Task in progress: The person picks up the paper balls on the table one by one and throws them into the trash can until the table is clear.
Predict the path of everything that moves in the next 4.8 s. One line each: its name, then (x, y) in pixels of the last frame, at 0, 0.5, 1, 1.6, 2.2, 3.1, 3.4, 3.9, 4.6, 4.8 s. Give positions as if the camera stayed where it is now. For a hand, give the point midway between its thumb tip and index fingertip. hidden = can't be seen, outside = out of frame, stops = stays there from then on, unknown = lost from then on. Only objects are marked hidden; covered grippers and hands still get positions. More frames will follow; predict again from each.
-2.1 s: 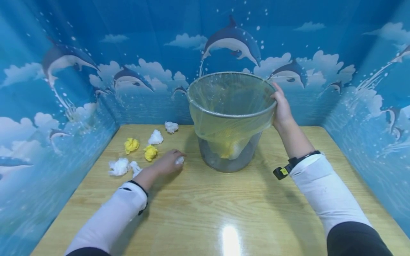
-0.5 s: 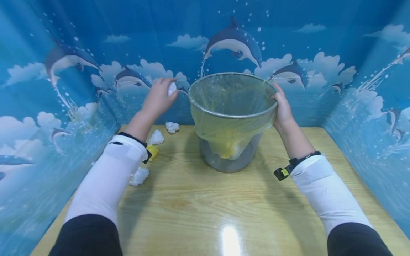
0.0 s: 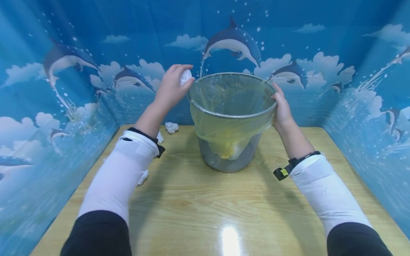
white paper ball: (185, 77) (212, 73) (221, 74) (215, 110) (209, 143) stops
left hand: (193, 72) (219, 68) (229, 70) (227, 69) (205, 65) (156, 93) (148, 113) (152, 145) (151, 164) (151, 169)

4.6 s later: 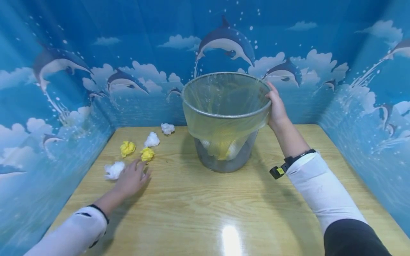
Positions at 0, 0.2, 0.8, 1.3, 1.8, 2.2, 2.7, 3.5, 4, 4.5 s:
white paper ball: (141, 177) (143, 177) hidden hidden hidden (149, 174) (146, 157) (144, 114) (157, 92) (177, 75)
left hand: (147, 166) (147, 171) (149, 175) (149, 176) (150, 175) (151, 172) (151, 153) (151, 105) (165, 83) (185, 65)

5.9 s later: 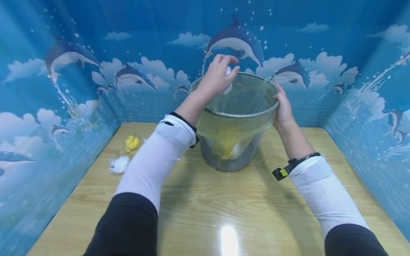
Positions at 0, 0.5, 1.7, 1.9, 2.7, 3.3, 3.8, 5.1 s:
white paper ball: (119, 165) (119, 165) (119, 165) (119, 165) (119, 165) (119, 165) (119, 165) (132, 161)
left hand: (238, 65) (238, 66) (199, 62) (182, 62) (129, 101) (119, 132) (123, 150) (129, 162)

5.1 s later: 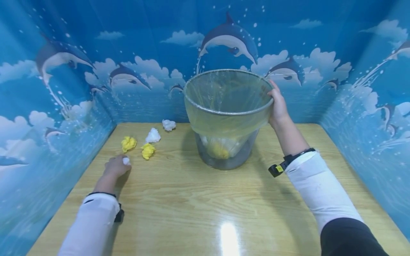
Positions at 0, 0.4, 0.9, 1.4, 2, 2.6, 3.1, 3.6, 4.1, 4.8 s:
white paper ball: (126, 161) (127, 162) (127, 162) (123, 157) (124, 138) (134, 114) (147, 93) (173, 75) (197, 68) (217, 67)
left hand: (125, 163) (126, 163) (126, 163) (122, 157) (124, 138) (135, 114) (148, 91) (175, 74) (200, 65) (220, 65)

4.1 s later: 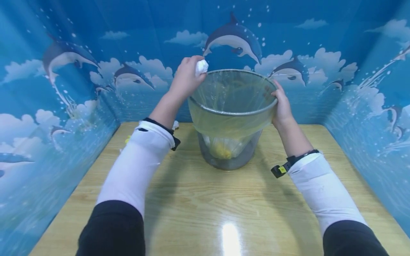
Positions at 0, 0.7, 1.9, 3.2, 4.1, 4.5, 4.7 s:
white paper ball: (201, 68) (221, 67) hidden hidden hidden hidden hidden
left hand: (204, 65) (224, 65) unknown

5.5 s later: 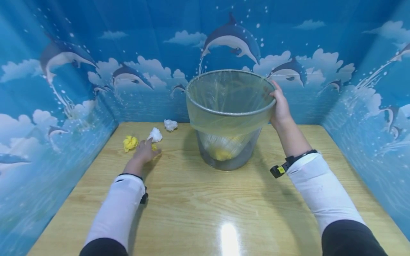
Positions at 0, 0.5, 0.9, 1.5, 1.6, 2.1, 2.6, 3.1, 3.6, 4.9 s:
yellow paper ball: (154, 149) (155, 148) (157, 150) (158, 151) (158, 151) (158, 151) (157, 150) (157, 144) (160, 131) (175, 80)
left hand: (155, 144) (158, 149) (159, 152) (161, 154) (161, 154) (160, 153) (160, 152) (160, 145) (163, 130) (179, 76)

